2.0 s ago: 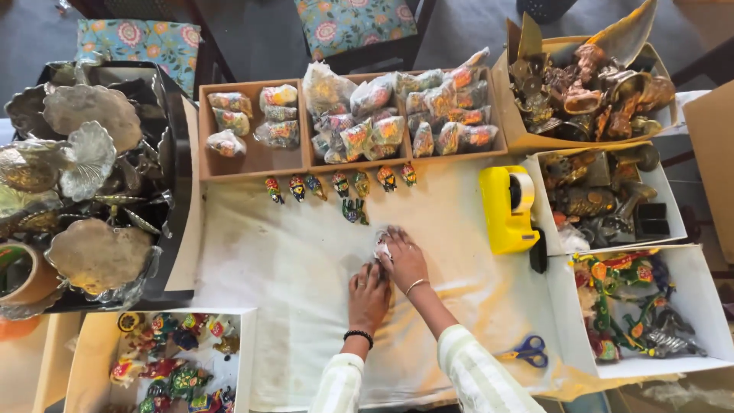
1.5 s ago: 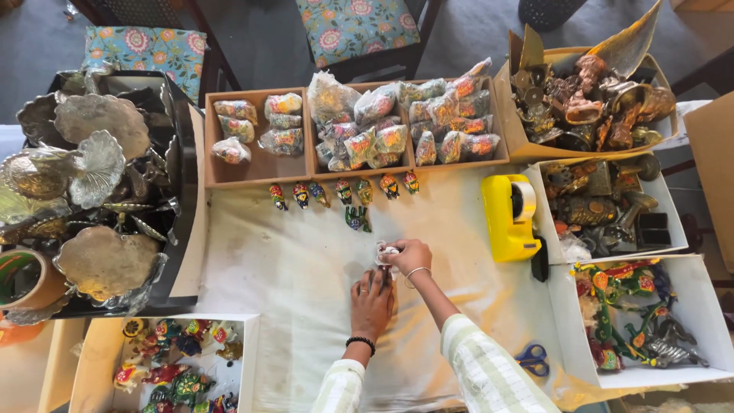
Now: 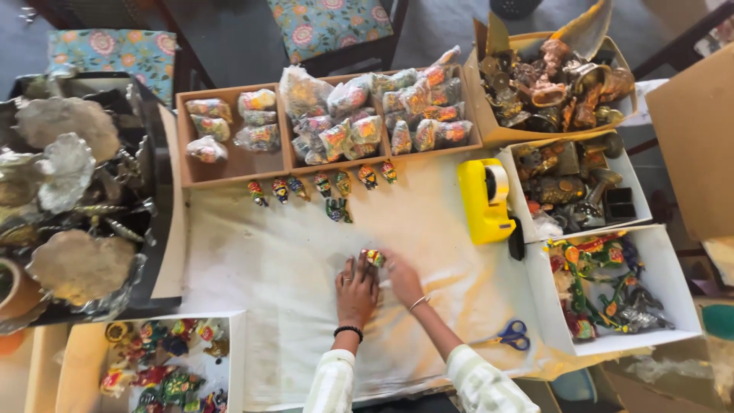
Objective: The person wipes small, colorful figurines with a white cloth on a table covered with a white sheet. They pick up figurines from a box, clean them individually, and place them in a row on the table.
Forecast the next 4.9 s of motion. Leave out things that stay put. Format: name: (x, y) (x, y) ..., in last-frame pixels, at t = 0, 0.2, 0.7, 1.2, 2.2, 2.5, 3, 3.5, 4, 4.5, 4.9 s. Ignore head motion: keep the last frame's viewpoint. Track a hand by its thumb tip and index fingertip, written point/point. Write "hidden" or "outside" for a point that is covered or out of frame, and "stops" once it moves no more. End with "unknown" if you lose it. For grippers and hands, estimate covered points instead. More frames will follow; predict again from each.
white wiping cloth: hidden (371, 252) (379, 260) (362, 295) (356, 279) (387, 268) (377, 272) (378, 272) (371, 270) (387, 273) (389, 262)
small red painted figurine: (374, 258) (374, 257) (376, 255) hidden hidden hidden (397, 285) hidden hidden hidden (381, 269)
left hand: (373, 280)/(371, 261) (373, 282)/(368, 264) (361, 282)/(360, 270) (352, 278)/(356, 275) (341, 275)/(355, 267) (377, 283)/(385, 277) (403, 293)/(399, 278) (400, 288)/(399, 285) (395, 287)/(396, 282) (387, 267)/(387, 270) (393, 269)/(383, 268)
right hand: (384, 268)/(379, 245) (377, 247)/(386, 228) (367, 258)/(372, 247) (369, 300)/(365, 286) (365, 320)/(371, 311) (386, 281)/(386, 263) (406, 266)/(387, 265) (394, 264)/(393, 268) (393, 256)/(391, 274) (396, 251)/(379, 267) (404, 253)/(376, 260)

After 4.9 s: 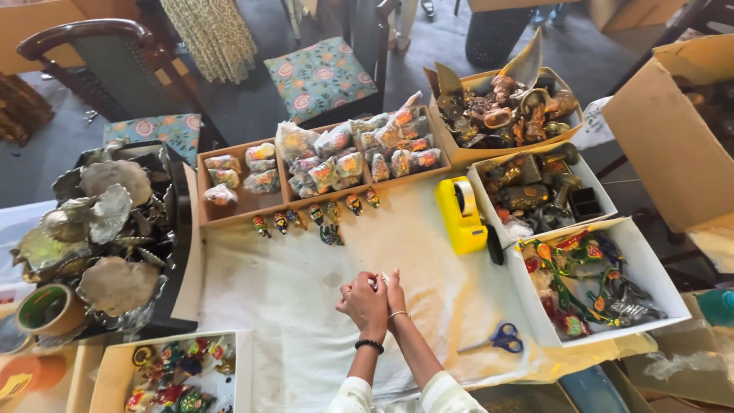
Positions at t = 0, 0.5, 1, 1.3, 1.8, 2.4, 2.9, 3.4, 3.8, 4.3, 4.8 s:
white wiping cloth: (384, 279) (378, 279) (349, 253) (341, 288) (370, 317) (361, 283) (368, 291) (373, 291) (376, 283) (375, 261) (361, 291)
small red painted figurine: (374, 282) (369, 274) (368, 283) (368, 288) (368, 298) hidden hidden (374, 309) (361, 298) (345, 285) hidden
left hand: (381, 277)/(373, 278) (372, 274)/(356, 263) (340, 286)/(336, 287) (350, 290)/(347, 290) (367, 296)/(365, 288) (368, 291)/(360, 288) (359, 296)/(360, 290) (361, 293)/(362, 287) (368, 290)/(367, 286) (327, 279)/(331, 281) (362, 291)/(360, 300)
right hand: (397, 269)/(372, 278) (384, 263)/(372, 280) (365, 274)/(363, 264) (349, 301)/(348, 280) (356, 315)/(349, 298) (357, 294)/(362, 282) (360, 311)/(360, 297) (362, 289)/(354, 288) (372, 272)/(378, 289) (373, 278)/(382, 258) (354, 297)/(357, 293)

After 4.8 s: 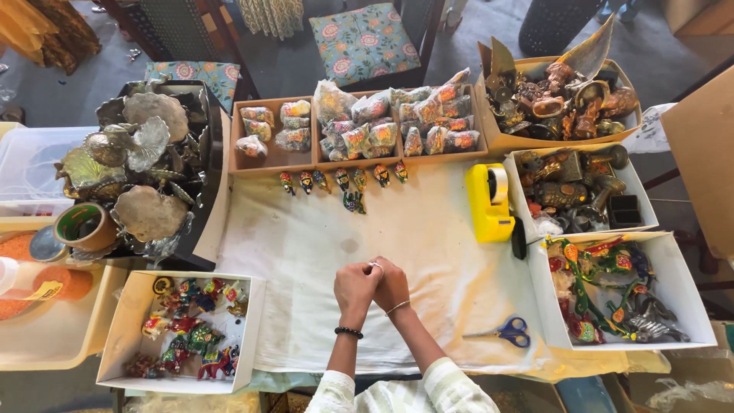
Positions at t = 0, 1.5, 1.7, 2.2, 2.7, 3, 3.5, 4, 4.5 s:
white wiping cloth: (375, 266) (385, 246) (364, 255) (372, 255) (390, 242) (382, 243) (391, 259) (337, 284) (338, 298)
small red painted figurine: hidden (364, 263) hidden hidden hidden hidden (365, 302) hidden hidden
left hand: (376, 266)/(372, 274) (357, 244)/(362, 241) (361, 245)/(382, 236) (332, 244)/(354, 249) (379, 246)/(373, 227) (362, 239)/(374, 236) (360, 278)/(369, 281) (335, 285)/(347, 274) (333, 283)/(347, 270)
right hand: (367, 271)/(370, 267) (380, 246)/(379, 245) (366, 256)/(372, 234) (380, 249)/(364, 247) (388, 247)/(378, 245) (389, 249)/(374, 244) (402, 244)/(383, 243) (340, 299)/(329, 295) (338, 303)/(332, 288)

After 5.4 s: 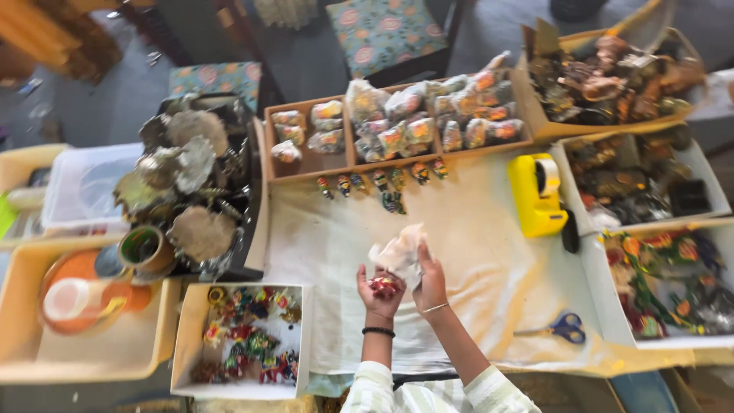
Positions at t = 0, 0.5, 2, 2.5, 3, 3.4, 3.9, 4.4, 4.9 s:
white wiping cloth: (401, 254) (369, 279) (421, 278) (433, 273) (445, 263) (449, 248) (440, 272) stops
small red painted figurine: (383, 286) hidden hidden hidden hidden hidden hidden (438, 271) (442, 273)
left hand: (362, 264)/(383, 250) (347, 271)/(367, 275) (461, 304)/(465, 285) unknown
right hand: (418, 246)/(400, 247) (375, 288)/(364, 279) (423, 257)/(419, 261) (440, 254)/(432, 260) (456, 243)/(448, 249) (458, 243)/(439, 252) (444, 251)/(436, 261) (448, 251)/(443, 259) (449, 257)/(437, 260)

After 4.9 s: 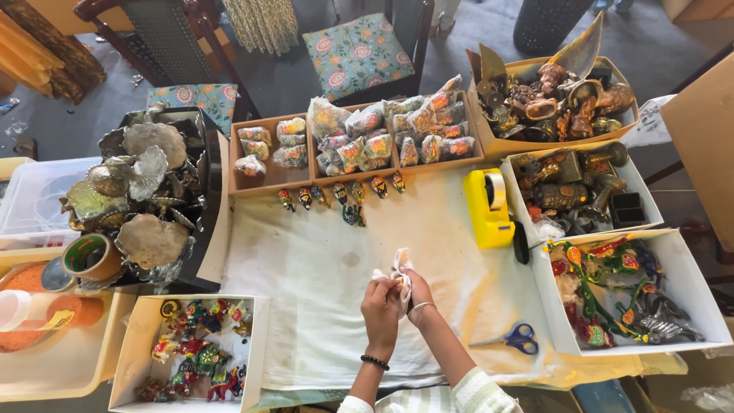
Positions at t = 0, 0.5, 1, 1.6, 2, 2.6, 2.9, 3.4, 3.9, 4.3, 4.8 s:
white wiping cloth: (399, 275) (402, 267) (411, 280) (398, 284) (402, 275) (411, 281) (407, 287) (406, 293) (385, 301) (410, 283) (436, 226)
small red painted figurine: (397, 280) (401, 282) (404, 284) hidden hidden (407, 285) (401, 282) (398, 283) (378, 270) (404, 257) (423, 201)
left hand: (395, 286)/(396, 280) (399, 282)/(402, 264) (399, 281)/(402, 269) (389, 280)/(389, 279) (399, 281)/(396, 273) (408, 295)/(404, 284) (404, 288)/(398, 281) (405, 289)/(395, 290) (374, 282)/(374, 289) (387, 307)/(387, 306) (394, 313)/(392, 309)
right hand: (404, 265)/(394, 269) (404, 262)/(399, 260) (416, 264)/(406, 264) (396, 267)/(398, 276) (400, 268)/(392, 275) (412, 264)/(405, 273) (406, 267)/(396, 276) (402, 272)/(393, 281) (384, 281)/(376, 280) (411, 269)/(411, 270) (434, 217)/(440, 220)

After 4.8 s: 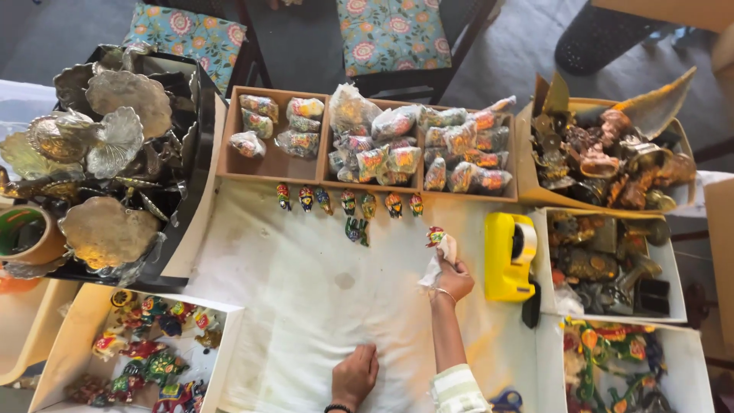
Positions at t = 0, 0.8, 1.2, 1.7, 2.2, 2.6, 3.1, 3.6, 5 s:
white wiping cloth: (439, 262) (436, 226) (398, 313) (401, 345) (401, 342) (400, 342) (405, 326) (351, 301) (337, 317)
small red painted figurine: (435, 236) (437, 204) (440, 213) stops
green painted elephant figurine: (357, 231) (357, 231) (357, 231) (359, 234) (355, 325) (366, 325) (356, 317) (350, 325) (336, 336)
left hand: (375, 353)/(374, 348) (373, 367)/(372, 354) (370, 360)/(369, 350) (363, 256)/(358, 229) (361, 358)/(356, 334) (369, 342)/(352, 316) (366, 327)/(351, 306) (355, 318)/(363, 311) (332, 318)/(344, 320)
right hand: (440, 251)/(445, 254) (442, 227)/(448, 222) (408, 319)/(414, 306) (406, 343)/(410, 337) (405, 341)/(409, 333) (405, 345)/(410, 335) (407, 335)/(408, 326) (361, 322)/(356, 310) (346, 337)/(339, 329)

